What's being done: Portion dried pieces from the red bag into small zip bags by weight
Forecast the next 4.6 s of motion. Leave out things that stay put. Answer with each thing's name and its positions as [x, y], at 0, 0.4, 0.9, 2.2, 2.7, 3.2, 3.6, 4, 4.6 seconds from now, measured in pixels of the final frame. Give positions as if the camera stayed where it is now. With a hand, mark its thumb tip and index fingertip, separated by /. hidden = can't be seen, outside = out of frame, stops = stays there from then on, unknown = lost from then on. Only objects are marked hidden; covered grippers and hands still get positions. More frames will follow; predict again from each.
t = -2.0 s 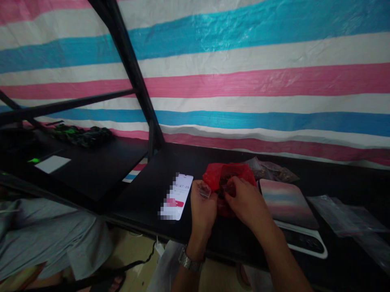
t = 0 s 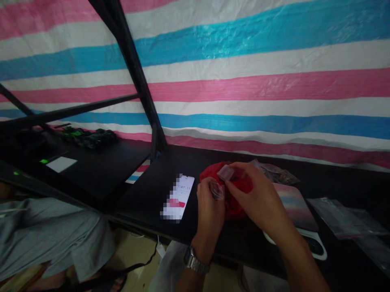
small zip bag with dried pieces: [216, 191] [237, 234] [222, 222] [220, 202] [219, 199] [210, 200] [203, 199] [208, 199] [210, 200]
small clear scoop cup: [225, 173] [239, 188] [240, 192] [226, 192] [225, 186] [228, 188] [223, 192] [224, 191] [216, 188]
red plastic bag of dried pieces: [227, 189] [227, 189] [227, 189] [227, 189] [227, 189] [227, 189] [226, 197] stops
left hand: [218, 187]/[215, 181] [242, 226]/[240, 223] [230, 216]/[226, 215] [223, 198]/[219, 189] [223, 196]/[219, 187] [210, 197]/[208, 192] [210, 198]/[206, 194] [214, 197]/[211, 193] [216, 196]/[212, 189]
right hand: [229, 180]/[226, 167] [242, 192]/[235, 186] [242, 199]/[235, 192] [232, 192]/[228, 186] [229, 193]/[223, 181] [228, 189]/[225, 185] [219, 194]/[216, 193] [227, 187]/[224, 186] [220, 193]/[215, 184]

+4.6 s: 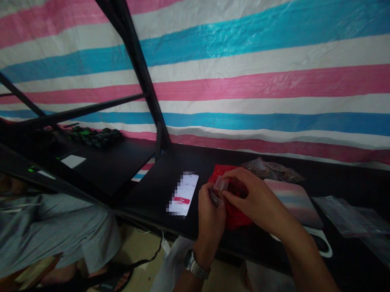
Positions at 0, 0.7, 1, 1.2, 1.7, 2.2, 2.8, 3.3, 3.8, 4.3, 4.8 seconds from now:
small zip bag with dried pieces: [215, 197] [213, 200] [224, 206] [226, 192] [234, 185] [241, 186] [290, 198] [291, 195] [292, 199] stops
small clear scoop cup: [221, 185] [228, 192] hidden hidden hidden hidden [261, 181] stops
red plastic bag of dried pieces: [233, 195] [233, 195] [233, 195] [233, 195] [233, 195] [233, 195] [233, 195] [234, 190] [227, 192] [232, 186] [232, 186]
left hand: [220, 193]/[216, 186] [219, 190]/[218, 181] [224, 196]/[225, 175] [221, 194]/[221, 175] [236, 192]/[232, 183] [242, 188]/[239, 181] [238, 202]/[245, 202] [242, 212]/[242, 208] [222, 213]/[226, 206] [246, 219]/[258, 215] [272, 241]/[292, 250]
right hand: [225, 190]/[220, 181] [232, 190]/[227, 186] [227, 197]/[220, 194] [229, 189]/[225, 190] [241, 181]/[238, 184] [254, 177]/[252, 180] [300, 183]/[295, 187] [286, 181]/[278, 179] [255, 209]/[242, 212] [343, 188]/[327, 183] [292, 184]/[288, 186]

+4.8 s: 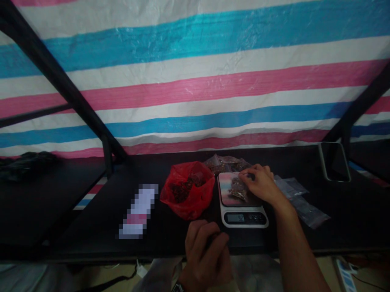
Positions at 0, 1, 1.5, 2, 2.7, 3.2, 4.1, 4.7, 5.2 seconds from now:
small zip bag with dried pieces: [238, 188] [158, 213] [162, 209] [162, 201] [155, 200] [161, 204] [175, 202] [162, 205] [157, 224]
small clear scoop cup: [197, 178] [200, 177] [199, 180] [187, 186] [186, 190] [182, 190] [178, 194] [185, 186] hidden
left hand: [214, 236]/[228, 239] [168, 203]/[166, 205] [174, 201]/[168, 201] [175, 200]/[170, 200] [169, 196]/[164, 199] [172, 194]/[167, 199] [180, 202]/[177, 195] [166, 195]/[163, 196] [156, 221]/[166, 207]
right hand: [241, 174]/[239, 176] [198, 180]/[197, 180] [195, 181]/[193, 183] [184, 190]/[185, 187] [186, 190]/[184, 193] [184, 186]/[188, 191] [177, 202]/[177, 201] [184, 185]/[188, 186] [160, 209]/[160, 212]

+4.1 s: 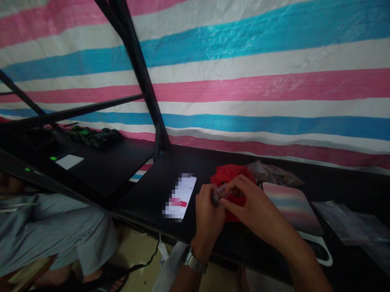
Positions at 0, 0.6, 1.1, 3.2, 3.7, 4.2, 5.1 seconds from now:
small zip bag with dried pieces: [215, 197] [206, 197] [207, 215] [285, 199] [285, 198] [288, 201] [230, 201]
small clear scoop cup: [223, 191] [228, 184] hidden [241, 187] stops
left hand: [220, 199]/[219, 191] [212, 189]/[208, 189] [214, 212]/[216, 201] unknown
right hand: [223, 199]/[225, 197] [230, 183]/[233, 186] [213, 201]/[212, 203] [317, 186]/[307, 187] [296, 186]/[289, 188] [299, 187]/[297, 193] [225, 181]/[225, 178]

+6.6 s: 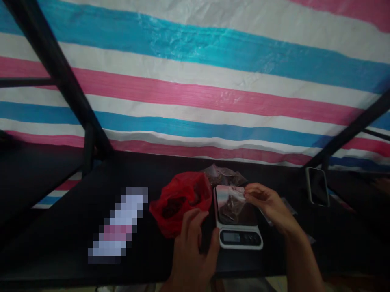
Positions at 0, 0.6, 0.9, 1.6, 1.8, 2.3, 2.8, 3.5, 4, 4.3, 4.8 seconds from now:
small zip bag with dried pieces: [233, 204] [233, 204] [233, 204] [235, 203] [231, 199] [220, 193] [215, 191] [214, 189] [212, 191] [213, 192] [211, 197]
right hand: [242, 194]/[245, 192] [253, 180]/[250, 182] [248, 184]/[245, 186] [244, 191]/[246, 192] [243, 195]/[243, 193] [228, 184]/[229, 176] [218, 182]/[222, 176] [222, 180]/[227, 170] [216, 182]/[223, 173] [213, 183]/[219, 173] [205, 191]/[209, 181]

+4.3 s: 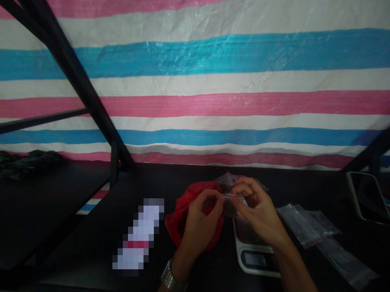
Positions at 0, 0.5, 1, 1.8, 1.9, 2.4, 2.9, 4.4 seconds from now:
small zip bag with dried pieces: [229, 205] [227, 211] [250, 184] [252, 184] [260, 184] stops
empty clear zip bag: hidden hidden hidden [328, 225] [328, 225] [311, 221] [267, 254] outside
left hand: [223, 198]/[223, 199] [218, 207]/[221, 210] [255, 271]/[271, 272] [248, 259]/[262, 260] [250, 261]/[263, 262] [249, 251]/[259, 247] [256, 235]/[252, 248] [199, 254]/[198, 233]
right hand: [228, 195]/[234, 184] [219, 204]/[223, 193] [260, 174]/[264, 174] [253, 185]/[249, 185] [274, 195]/[271, 192] [299, 208]/[299, 211] [256, 219]/[255, 202] [206, 211]/[205, 211]

